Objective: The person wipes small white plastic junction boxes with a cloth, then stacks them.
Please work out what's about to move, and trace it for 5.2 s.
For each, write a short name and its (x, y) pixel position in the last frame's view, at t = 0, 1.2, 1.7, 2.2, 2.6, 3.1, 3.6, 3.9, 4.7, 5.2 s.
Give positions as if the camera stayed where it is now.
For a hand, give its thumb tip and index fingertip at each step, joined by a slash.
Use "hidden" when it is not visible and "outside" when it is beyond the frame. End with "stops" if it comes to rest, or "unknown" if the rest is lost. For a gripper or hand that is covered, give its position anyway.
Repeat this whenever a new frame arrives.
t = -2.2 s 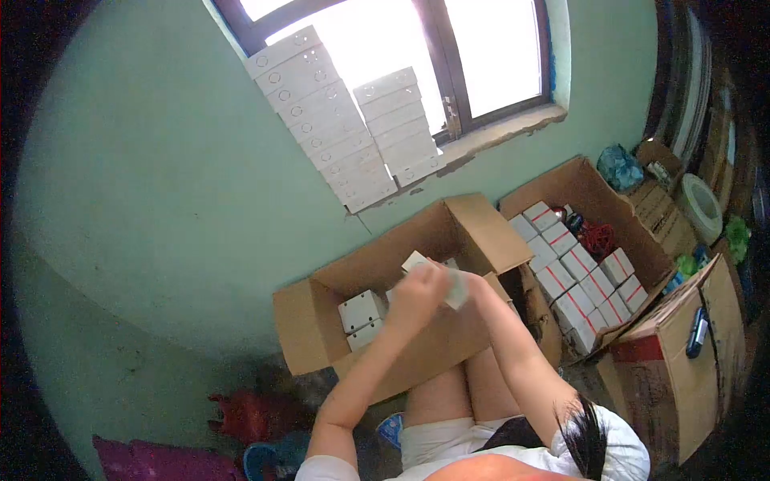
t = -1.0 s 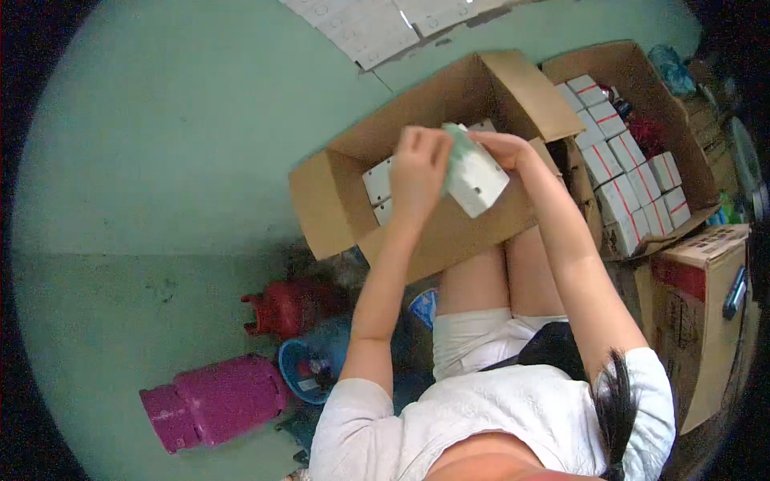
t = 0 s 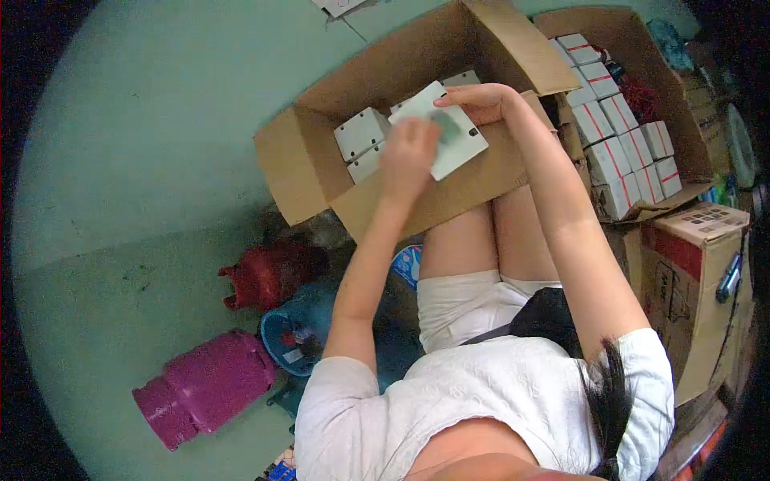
white plastic junction box: (443, 130) (444, 132) (437, 118) (447, 135) (431, 120) (434, 117) (449, 128) (446, 111) (450, 69) (456, 85)
light green cloth: (443, 129) (444, 120) (475, 136) (455, 96) (485, 151) (475, 115) (446, 92) (428, 87) (497, 83) (445, 78)
left hand: (437, 139)/(434, 133) (442, 126)/(436, 119) (460, 129)/(455, 124) (449, 97)/(440, 92) (479, 148)/(473, 141) (467, 115)/(459, 111) (442, 84)/(434, 79) (426, 70)/(416, 73) (484, 85)/(478, 71) (448, 81)/(443, 70)
right hand: (434, 100)/(424, 108) (436, 76)/(423, 109) (435, 74)/(422, 104) (437, 75)/(423, 102) (435, 76)/(422, 109) (440, 76)/(435, 101) (441, 74)/(426, 99) (453, 60)/(433, 81) (490, 57)/(474, 77) (490, 62)/(477, 87)

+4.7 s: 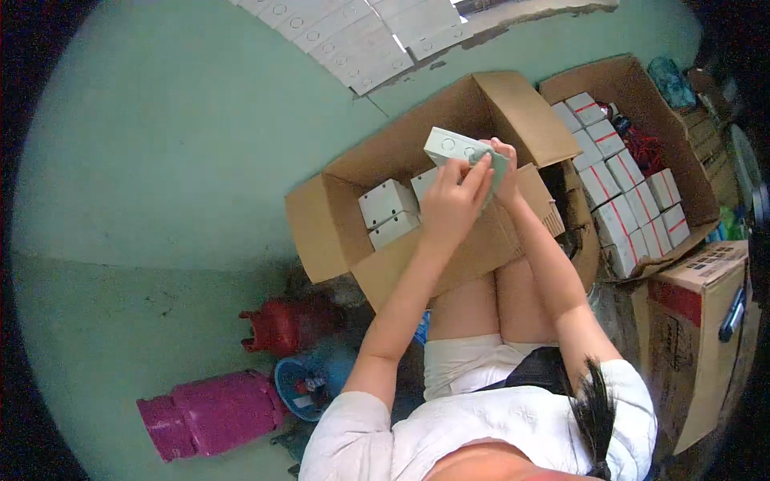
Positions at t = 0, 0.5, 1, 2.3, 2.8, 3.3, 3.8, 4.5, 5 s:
white plastic junction box: (457, 150) (461, 166) (458, 168) (491, 178) (487, 159) (455, 166) (455, 170) (449, 145) (455, 140)
light green cloth: (492, 166) (448, 163) (431, 175) (480, 168) (474, 203) (434, 153) (439, 151) (466, 156) (485, 169)
left hand: (481, 169)/(476, 156) (451, 166)/(447, 156) (424, 161)/(422, 149) (475, 167)/(474, 148) (471, 200)/(465, 177) (427, 150)/(419, 129) (445, 161)/(438, 134) (460, 171)/(458, 141) (471, 185)/(480, 160)
right hand: (491, 137)/(479, 157) (490, 144)/(480, 168) (488, 140)/(484, 166) (491, 138)/(472, 148) (499, 133)/(474, 136) (477, 142)/(454, 149) (468, 144)/(445, 158) (467, 142)/(445, 154) (478, 135)/(455, 143)

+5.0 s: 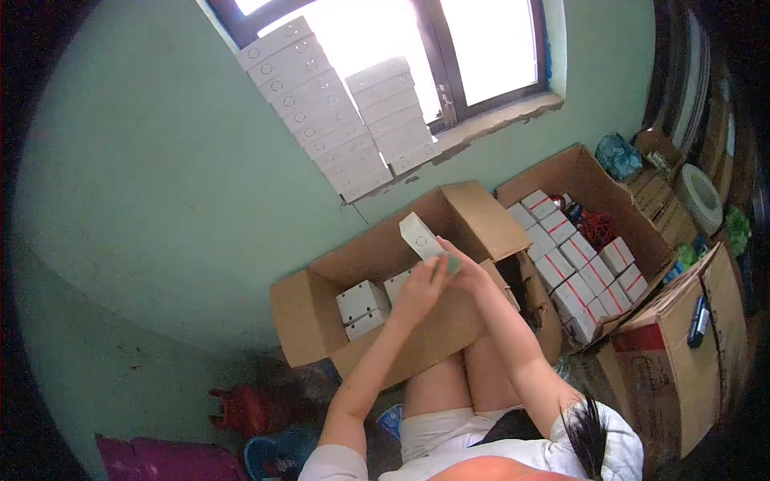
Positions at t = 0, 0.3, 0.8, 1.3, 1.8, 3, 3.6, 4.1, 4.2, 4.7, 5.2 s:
light green cloth: (449, 263) (429, 247) (432, 245) (433, 257) (424, 258) (443, 261) (432, 247) (411, 257) (426, 258) (442, 266) (446, 254)
left hand: (437, 278)/(444, 256) (423, 263)/(430, 238) (422, 267)/(429, 241) (423, 269)/(426, 248) (417, 264)/(411, 242) (429, 272)/(436, 255) (422, 263)/(429, 246) (412, 262)/(408, 256) (428, 269)/(424, 262) (435, 267)/(431, 259) (437, 264)/(437, 255)
right hand: (443, 238)/(424, 245) (443, 240)/(426, 245) (444, 238)/(424, 245) (441, 240)/(422, 247) (442, 242)/(423, 248) (441, 244)/(429, 251) (443, 241)/(427, 246) (440, 245)/(436, 237) (442, 245)/(437, 237) (465, 231)/(432, 237) (461, 233)/(428, 240)

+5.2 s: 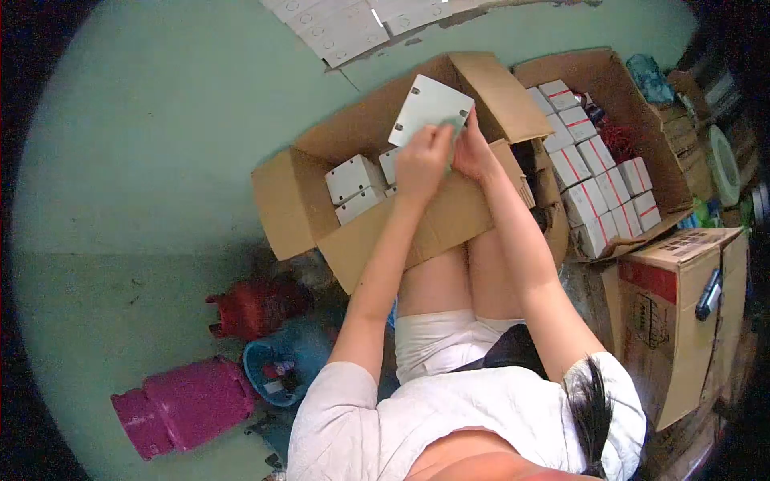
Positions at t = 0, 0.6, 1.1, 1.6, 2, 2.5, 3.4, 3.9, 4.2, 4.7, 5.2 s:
white plastic junction box: (431, 114) (431, 126) (424, 119) (429, 121) (471, 32) outside hidden hidden hidden hidden hidden
light green cloth: (454, 127) (406, 108) (432, 109) (372, 146) (378, 175) (381, 176) (370, 173) (369, 219) (363, 221) (347, 225) (344, 215)
white plastic junction box: hidden hidden hidden (409, 184) (409, 184) (409, 184) (409, 184) (409, 184) (410, 199) (403, 199) (409, 118)
left hand: (442, 138)/(442, 127) (416, 119)/(410, 106) (429, 120)/(425, 109) (368, 151)/(366, 148) (368, 165)/(367, 162) (370, 165)/(369, 161) (355, 167)/(348, 158) (358, 203)/(351, 196) (371, 232)/(349, 208) (352, 237)/(345, 223) (338, 216)/(340, 209)
right hand: (474, 105)/(432, 110) (468, 105)/(424, 113) (464, 106)/(424, 113) (475, 107)/(432, 108) (502, 26)/(478, 20) outside outside (389, 179)/(399, 168) (389, 209)/(397, 190) (363, 213)/(386, 210) (425, 144)/(433, 123)

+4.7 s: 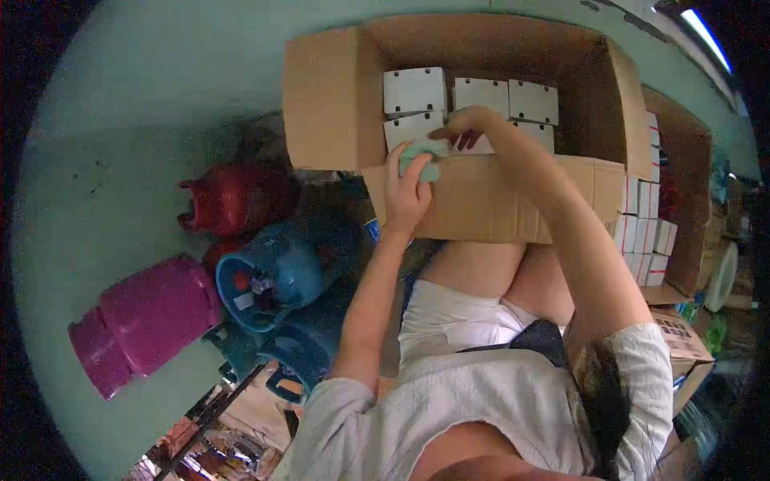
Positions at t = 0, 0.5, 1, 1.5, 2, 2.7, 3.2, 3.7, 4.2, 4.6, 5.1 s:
light green cloth: (421, 159) (437, 154) (565, 129) (584, 137) (599, 165) (602, 165) (610, 162) (575, 103) (570, 101) (627, 156) (642, 159)
white plastic junction box: (475, 142) (555, 79) (583, 123) (562, 124) (563, 118) (568, 113) (568, 110) (578, 121) (586, 114) (608, 145) (609, 150)
left hand: (422, 176)/(421, 156) (428, 152)/(435, 144) (568, 141)/(568, 110) (573, 156)/(591, 138) (582, 165)/(595, 144) (584, 171)/(606, 155) (597, 164)/(610, 145) (586, 136)/(596, 116) (565, 118)/(577, 89) (607, 166)/(637, 152) (627, 183)/(650, 174)
right hand: (426, 138)/(448, 143) (559, 119)/(577, 104) (571, 138)/(596, 139) (560, 144)/(589, 135) (566, 142)/(596, 136) (571, 141)/(598, 133) (575, 139)/(596, 133) (576, 139)/(597, 133) (593, 129)/(599, 121) (645, 134)/(601, 111) (642, 127)/(599, 112)

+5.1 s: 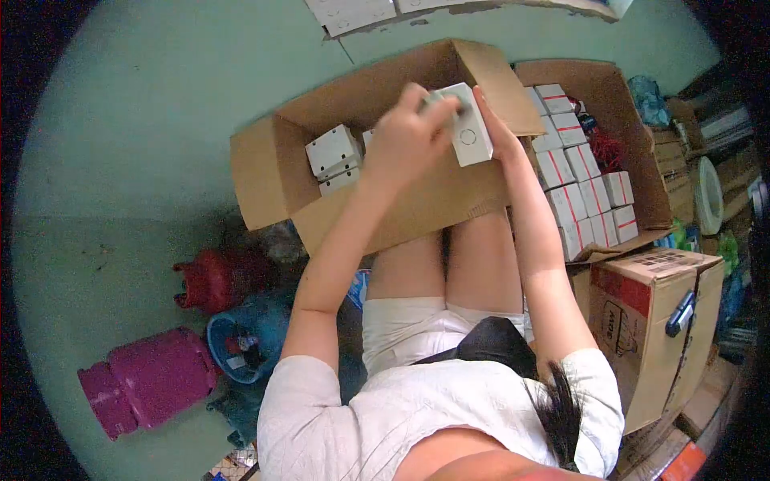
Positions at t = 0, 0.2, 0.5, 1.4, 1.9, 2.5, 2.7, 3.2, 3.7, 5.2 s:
light green cloth: (443, 103) (472, 155) (452, 103) (476, 156) (459, 133) (469, 135) (462, 99) (468, 131) (448, 90) (469, 126)
white plastic junction box: (464, 124) (472, 128) (472, 134) (472, 130) (466, 132) (475, 105) (470, 106) (465, 104) stops
left hand: (446, 129)/(455, 108) (462, 168)/(481, 153) (455, 139)/(469, 116) (458, 174)/(484, 157) (455, 157)/(470, 124) (462, 161)/(490, 138) (462, 125)/(485, 99) (459, 157)/(490, 138) (444, 120)/(464, 85) (459, 151)/(491, 129)
right hand: (478, 87)/(442, 100) (484, 88)/(446, 101) (476, 88)/(445, 103) (478, 94)/(447, 110) (480, 94)/(450, 111) (495, 88)/(458, 88) (491, 93)/(457, 90) (484, 95)/(452, 96) (470, 110)/(451, 106) (478, 98)/(446, 105)

